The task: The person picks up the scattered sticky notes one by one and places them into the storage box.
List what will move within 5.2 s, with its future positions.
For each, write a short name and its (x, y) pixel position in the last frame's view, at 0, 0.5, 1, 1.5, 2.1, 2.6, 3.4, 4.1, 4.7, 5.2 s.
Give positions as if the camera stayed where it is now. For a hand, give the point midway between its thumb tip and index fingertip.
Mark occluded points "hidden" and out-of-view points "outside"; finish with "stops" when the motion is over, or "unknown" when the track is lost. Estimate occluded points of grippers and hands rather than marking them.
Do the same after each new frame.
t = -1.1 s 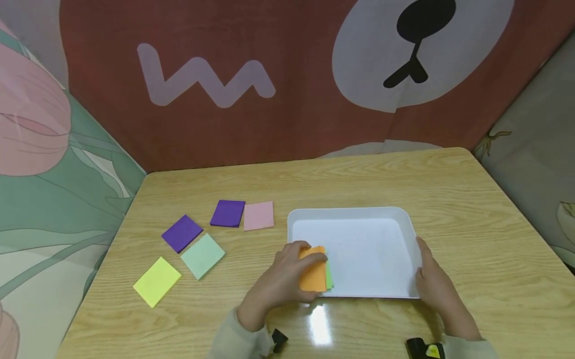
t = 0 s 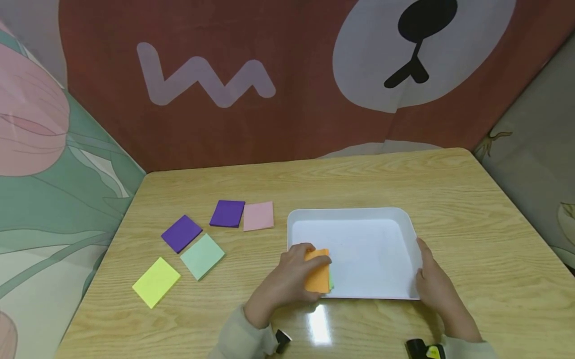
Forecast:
left hand: (329, 280) (331, 279) (331, 279) (330, 277) (329, 275) (323, 277) (287, 269) (262, 269) (247, 270) (237, 268)

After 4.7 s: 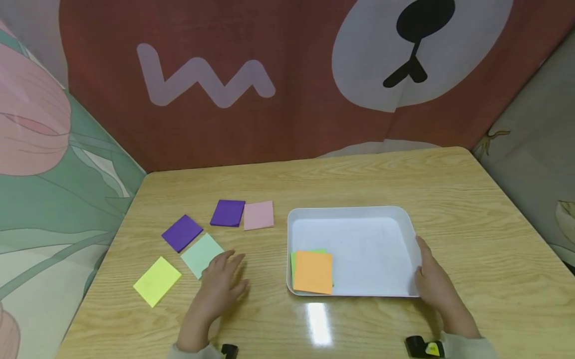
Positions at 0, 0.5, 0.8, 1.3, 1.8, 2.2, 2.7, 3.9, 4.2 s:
left hand: (248, 269) (238, 266) (235, 265) (231, 264) (226, 263) (223, 262) (222, 259) (219, 255) (217, 253)

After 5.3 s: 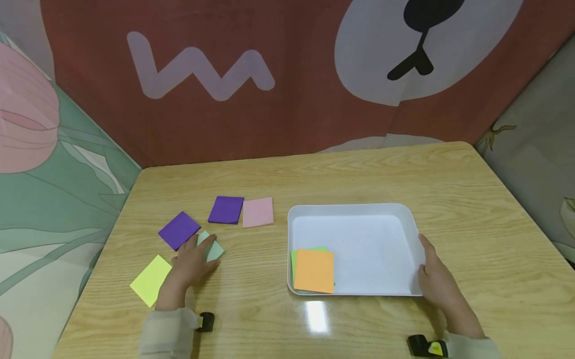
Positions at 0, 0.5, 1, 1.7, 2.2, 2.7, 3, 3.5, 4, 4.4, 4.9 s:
mint green sticky note pad: (202, 253) (205, 256) (210, 258) (217, 253) (228, 242) (237, 242) (244, 240) (255, 236) (266, 233) (271, 233) (285, 232)
left hand: (218, 248) (220, 254) (224, 257) (231, 253) (243, 245) (250, 245) (257, 244) (269, 242) (280, 239) (284, 240) (297, 241)

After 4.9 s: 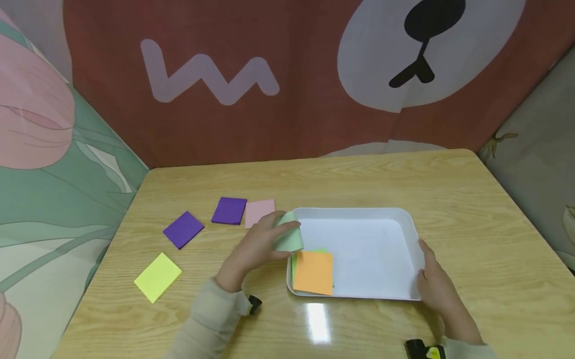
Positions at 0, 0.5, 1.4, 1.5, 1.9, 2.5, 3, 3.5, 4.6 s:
mint green sticky note pad: (286, 232) (294, 234) (302, 234) (303, 234) (306, 234) (310, 235) (312, 232) stops
left hand: (298, 242) (306, 244) (314, 244) (315, 244) (318, 244) (323, 244) (326, 241) (327, 240) (330, 237)

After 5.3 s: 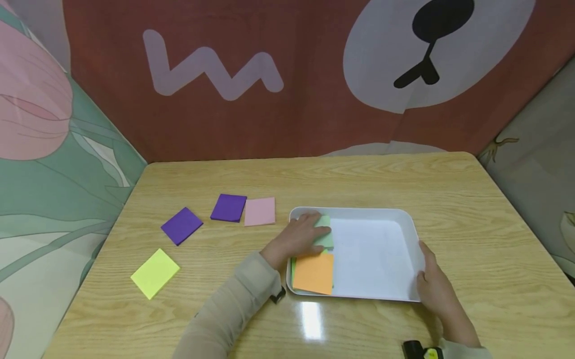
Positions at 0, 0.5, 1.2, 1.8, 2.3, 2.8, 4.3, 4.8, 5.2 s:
left hand: (330, 240) (328, 240) (318, 232) (299, 216) (285, 215) (282, 217) (276, 219) stops

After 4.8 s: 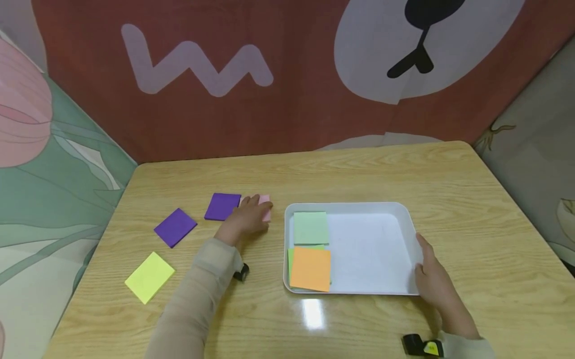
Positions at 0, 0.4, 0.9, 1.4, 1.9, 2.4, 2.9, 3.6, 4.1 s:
pink sticky note pad: (256, 208) (256, 209) (257, 210) (258, 211) (258, 212) (261, 213) (266, 209) (277, 209) (285, 211)
left hand: (272, 214) (272, 215) (271, 217) (272, 219) (269, 219) (271, 218) (276, 215) (287, 217) (299, 220)

